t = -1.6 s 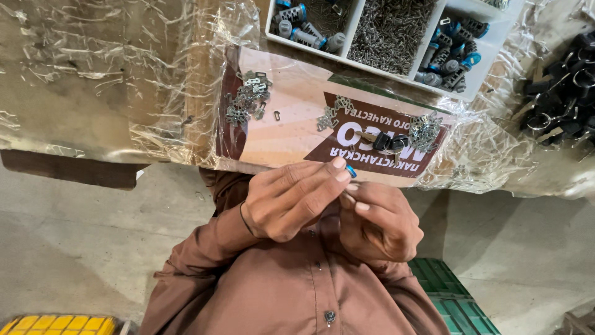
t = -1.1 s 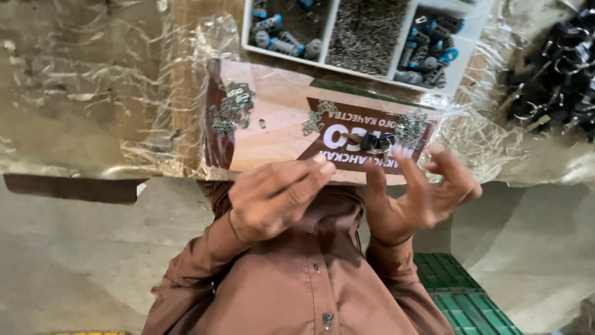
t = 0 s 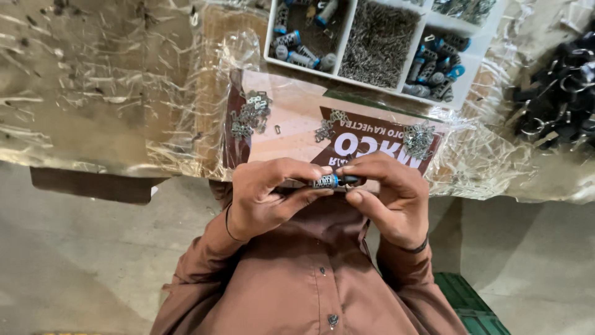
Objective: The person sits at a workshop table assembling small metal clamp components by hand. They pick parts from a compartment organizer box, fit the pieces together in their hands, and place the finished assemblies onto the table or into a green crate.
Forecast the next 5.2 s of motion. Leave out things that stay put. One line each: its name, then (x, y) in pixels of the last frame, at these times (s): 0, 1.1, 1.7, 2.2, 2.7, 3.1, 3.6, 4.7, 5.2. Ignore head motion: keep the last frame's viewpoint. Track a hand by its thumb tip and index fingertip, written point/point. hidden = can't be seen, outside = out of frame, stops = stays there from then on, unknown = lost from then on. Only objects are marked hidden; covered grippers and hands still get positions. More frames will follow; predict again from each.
black-headed keys on ring: hidden hidden hidden hidden outside (400, 191) hidden hidden hidden
left hand: (323, 190)/(323, 171) (272, 113)/(226, 67) (312, 151)/(296, 111) (354, 154)/(333, 99) (366, 145)/(349, 102) (377, 184)/(407, 167) (385, 173)/(406, 148) (314, 72)/(315, 54) (368, 153)/(386, 128)
right hand: (348, 189)/(350, 170) (344, 183)/(353, 179) (325, 176)/(336, 158) (551, 95)/(586, 91) outside (408, 194)/(419, 184) (391, 200)/(396, 192) (425, 166)/(430, 157) (380, 139)/(377, 113)

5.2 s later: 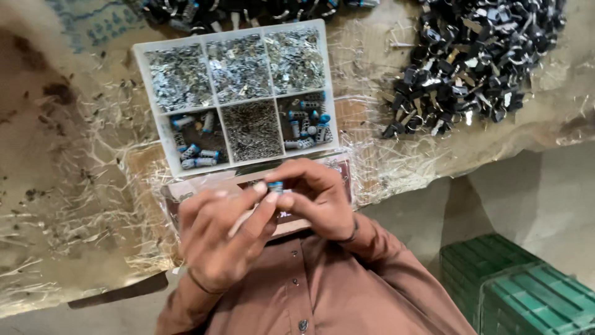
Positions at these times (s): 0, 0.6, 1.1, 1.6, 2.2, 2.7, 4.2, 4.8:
lock cylinder with blue cap: (274, 190) (243, 152) (310, 169) (308, 184) (270, 191) (244, 146) (249, 152) (247, 157)
left hand: (271, 214)/(268, 199) (249, 164)/(228, 135) (281, 222)/(260, 195) (255, 231)/(222, 201) (265, 211)/(250, 197) (252, 159)/(231, 134) (257, 170)/(233, 144) (256, 171)/(232, 147)
right hand: (280, 197)/(272, 178) (254, 144)/(251, 120) (310, 173)/(317, 153) (310, 191)/(316, 172) (273, 197)/(273, 175) (250, 115)/(251, 105) (272, 142)/(272, 145) (262, 147)/(265, 145)

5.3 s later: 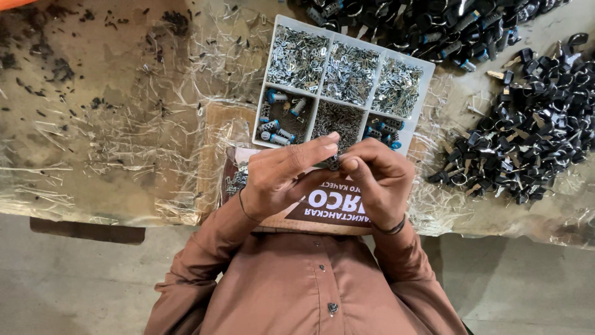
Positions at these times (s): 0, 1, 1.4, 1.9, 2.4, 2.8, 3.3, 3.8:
lock cylinder with blue cap: (333, 159) (332, 139) (330, 141) (331, 146) stops
left hand: (330, 174)/(330, 147) (330, 152)/(333, 122) (332, 152)/(325, 126) (332, 155)/(331, 130) (331, 155)/(329, 129) (329, 156)/(330, 132) (329, 156)/(331, 132) (330, 159)/(326, 133)
right hand: (349, 158)/(345, 158) (350, 119)/(358, 116) (345, 137)/(345, 137) (343, 138)/(345, 136) (348, 141)/(348, 139) (344, 144)/(346, 140) (337, 146)/(344, 142) (344, 147)/(345, 147)

